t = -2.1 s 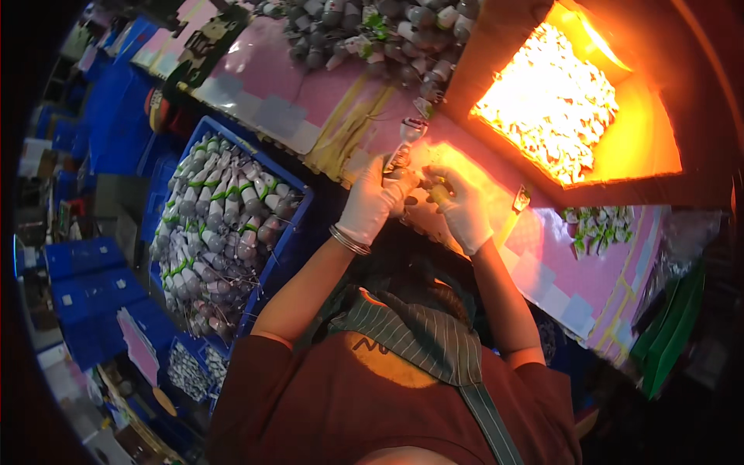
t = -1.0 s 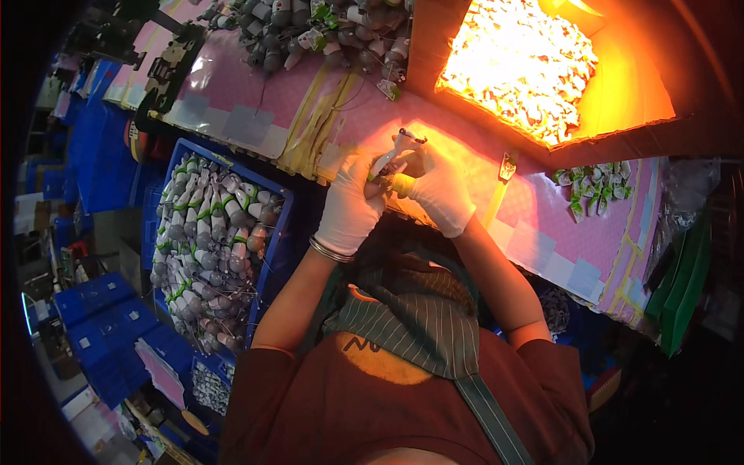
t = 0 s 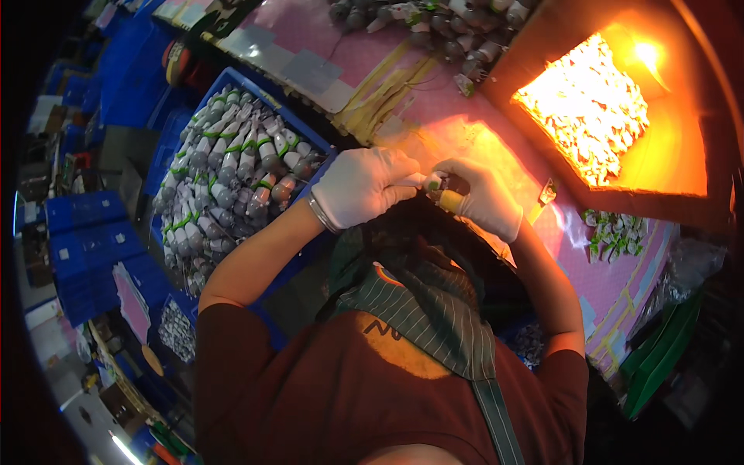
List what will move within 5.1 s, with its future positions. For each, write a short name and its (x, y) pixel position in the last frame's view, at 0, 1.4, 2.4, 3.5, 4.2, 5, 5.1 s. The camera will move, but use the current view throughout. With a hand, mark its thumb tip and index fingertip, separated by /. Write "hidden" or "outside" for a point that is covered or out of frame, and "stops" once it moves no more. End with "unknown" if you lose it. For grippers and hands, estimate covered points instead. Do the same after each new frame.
grey and white toy figure: (409, 181) (288, 128) hidden hidden hidden hidden hidden
grey and white toy figure: hidden hidden (441, 145) (434, 171) (435, 180) stops
left hand: (410, 191)/(413, 177) (300, 129)/(283, 123) (443, 127)/(446, 139) (443, 176)/(438, 147) (450, 183)/(443, 175) stops
right hand: (436, 184)/(433, 187) (452, 186)/(454, 167) (474, 135)/(456, 134) (464, 160)/(458, 155) (455, 171)/(454, 162) stops

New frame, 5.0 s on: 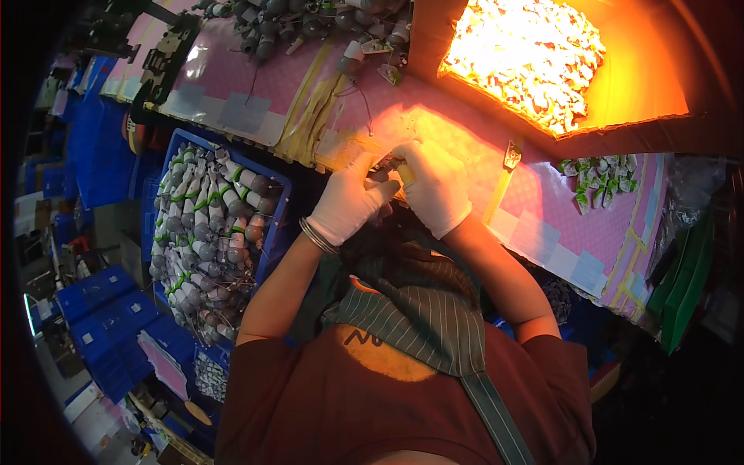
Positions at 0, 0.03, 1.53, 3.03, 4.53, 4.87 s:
grey and white toy figure: (384, 180) (384, 180) (386, 183) (399, 173) stops
open-jawed toy head: hidden hidden hidden (419, 116) (430, 131) (424, 122)
left hand: (397, 183)/(391, 170) (397, 184)/(390, 169) (397, 170)/(398, 161) (413, 166)/(412, 157) (413, 180)/(411, 161) (410, 171)/(409, 157)
right hand: (399, 169)/(395, 160) (400, 168)/(395, 159) (509, 42)/(511, 42) (426, 163)/(424, 150) (428, 180)/(412, 166) (510, 166)/(505, 155)

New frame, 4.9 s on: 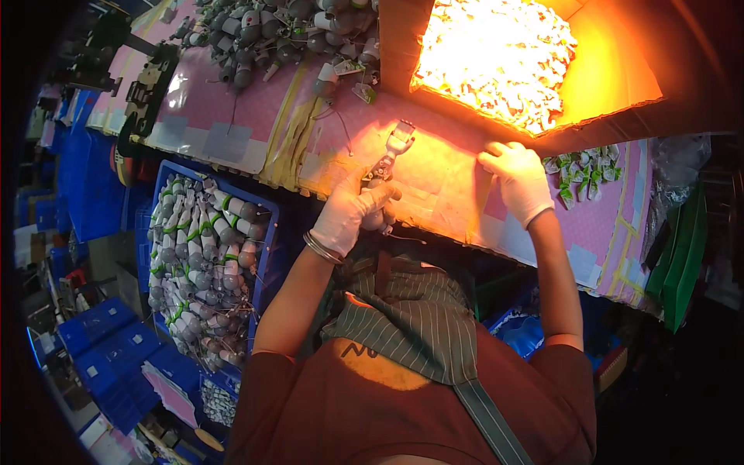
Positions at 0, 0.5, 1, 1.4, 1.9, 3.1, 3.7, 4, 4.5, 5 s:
grey and white toy figure: (377, 192) (375, 182) (374, 180) (375, 180) (372, 200) (214, 202) hidden hidden hidden hidden
grey and white toy figure: (327, 80) (327, 80) (327, 80) (327, 80) (327, 80) (327, 80) (343, 75) (366, 170) (372, 194) (376, 201)
small green and white toy piece: (488, 160) (398, 174) (392, 179) (389, 180) (365, 202) hidden hidden hidden hidden hidden
open-jawed toy head: (401, 137) (394, 124) (397, 130) (400, 131) (404, 163) (214, 186) hidden hidden hidden hidden
left hand: (391, 187)/(390, 173) (390, 186)/(385, 162) (394, 189)/(383, 158) (391, 189)/(382, 153) (387, 202)/(380, 182) (218, 202)/(204, 200) (343, 84)/(328, 75) (373, 158)/(372, 150) (385, 194)/(377, 162) (389, 206)/(382, 174)
right hand: (491, 171)/(485, 161) (399, 186)/(397, 171) (391, 175)/(386, 160) (387, 176)/(383, 160) (381, 182)/(383, 182) (400, 170)/(390, 148) (403, 184)/(398, 168) (396, 155)/(383, 153) (395, 163)/(388, 154) (394, 179)/(385, 174)

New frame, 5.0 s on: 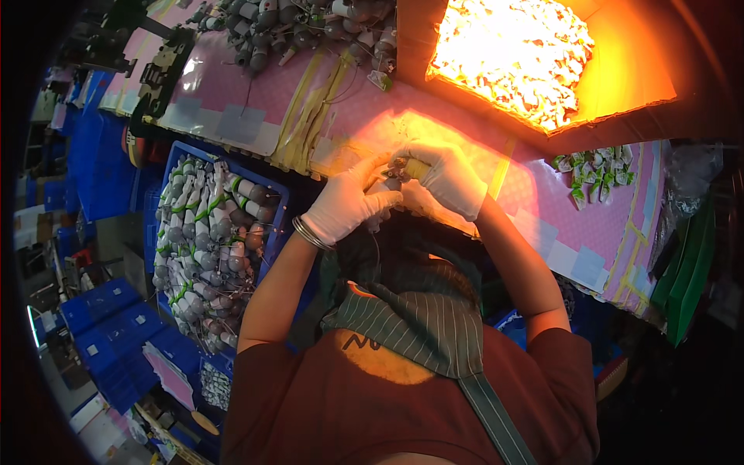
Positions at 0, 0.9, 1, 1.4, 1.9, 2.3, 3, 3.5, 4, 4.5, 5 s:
grey and white toy figure: (386, 188) (384, 188) (382, 192) (379, 192) (376, 198) (373, 201) (372, 212) (373, 195) (382, 192) (374, 178) (381, 178)
left hand: (399, 194)/(394, 163) (391, 195)/(385, 179) (395, 195)/(388, 186) (393, 195)/(385, 184) (393, 184)/(392, 178) (389, 183)/(390, 179) (393, 198)/(393, 193) (393, 192)/(388, 181) (401, 193)/(390, 184) (384, 185)/(379, 166) (387, 189)/(380, 164)
right hand: (405, 168)/(396, 162) (403, 178)/(394, 172) (405, 178)/(395, 172) (403, 173)/(397, 167) (411, 179)/(402, 169) (418, 188)/(397, 174) (419, 191)/(408, 187) (407, 185)/(397, 174) (404, 172)/(400, 170) (386, 165)/(386, 158) (386, 172)/(387, 172)

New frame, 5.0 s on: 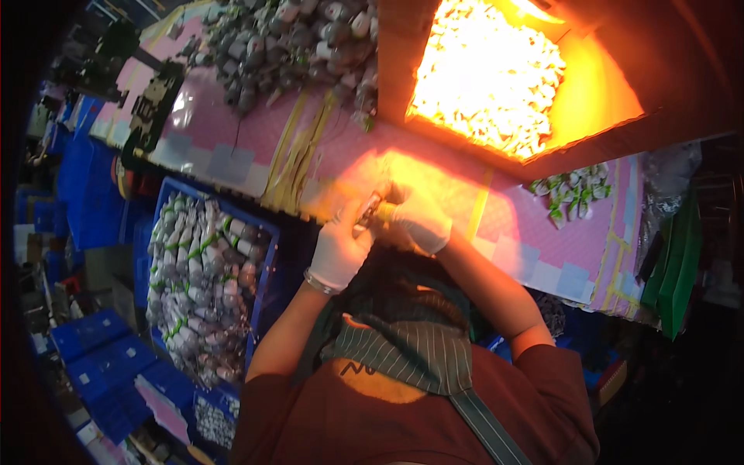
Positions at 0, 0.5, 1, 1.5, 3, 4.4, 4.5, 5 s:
grey and white toy figure: (367, 215) (366, 224) (370, 221) (374, 218) (387, 227) (374, 211) (376, 211) (380, 213)
open-jawed toy head: hidden hidden hidden (401, 179) (405, 173) (393, 160) (395, 161) (403, 168)
small green and white toy piece: hidden hidden hidden hidden (531, 186) (387, 211) (389, 210) (382, 215)
left hand: (374, 225)/(366, 202) (380, 215)/(374, 200) (384, 213)/(380, 201) (388, 225)/(383, 198) (405, 221)/(397, 209) (385, 212)/(380, 188) (384, 214)/(382, 189) (384, 221)/(386, 189)
right hand: (372, 210)/(373, 209) (468, 70)/(469, 68) (441, 129)/(438, 110) (395, 192)/(398, 172) (530, 193)/(537, 186) (383, 206)/(381, 192) stops

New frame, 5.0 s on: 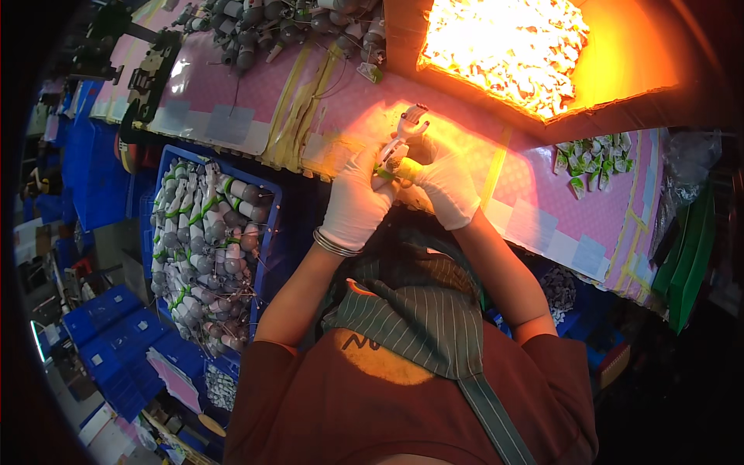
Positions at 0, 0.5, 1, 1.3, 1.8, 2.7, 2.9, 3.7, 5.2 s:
grey and white toy figure: (386, 170) (366, 188) (341, 231) (300, 217) (210, 182) hidden hidden hidden hidden
grey and white toy figure: hidden hidden hidden hidden hidden hidden outside (372, 175) (387, 177)
open-jawed toy head: (412, 122) (399, 156) (373, 188) (311, 168) hidden hidden hidden hidden hidden
left hand: (391, 179)/(393, 145) (381, 189)/(370, 166) (362, 196)/(370, 211) (311, 187)/(317, 192) (222, 179)/(202, 168) (244, 10)/(235, 4) (269, 5)/(263, 8) (378, 164)/(383, 161) (370, 168)/(376, 143)
right hand: (391, 163)/(392, 151) (404, 145)/(392, 166) (392, 190)/(379, 183) (390, 162)/(382, 142) (408, 161)/(402, 137) (423, 171)/(420, 158) (422, 175)/(418, 162) (405, 129)/(394, 137) (394, 150)/(382, 160)

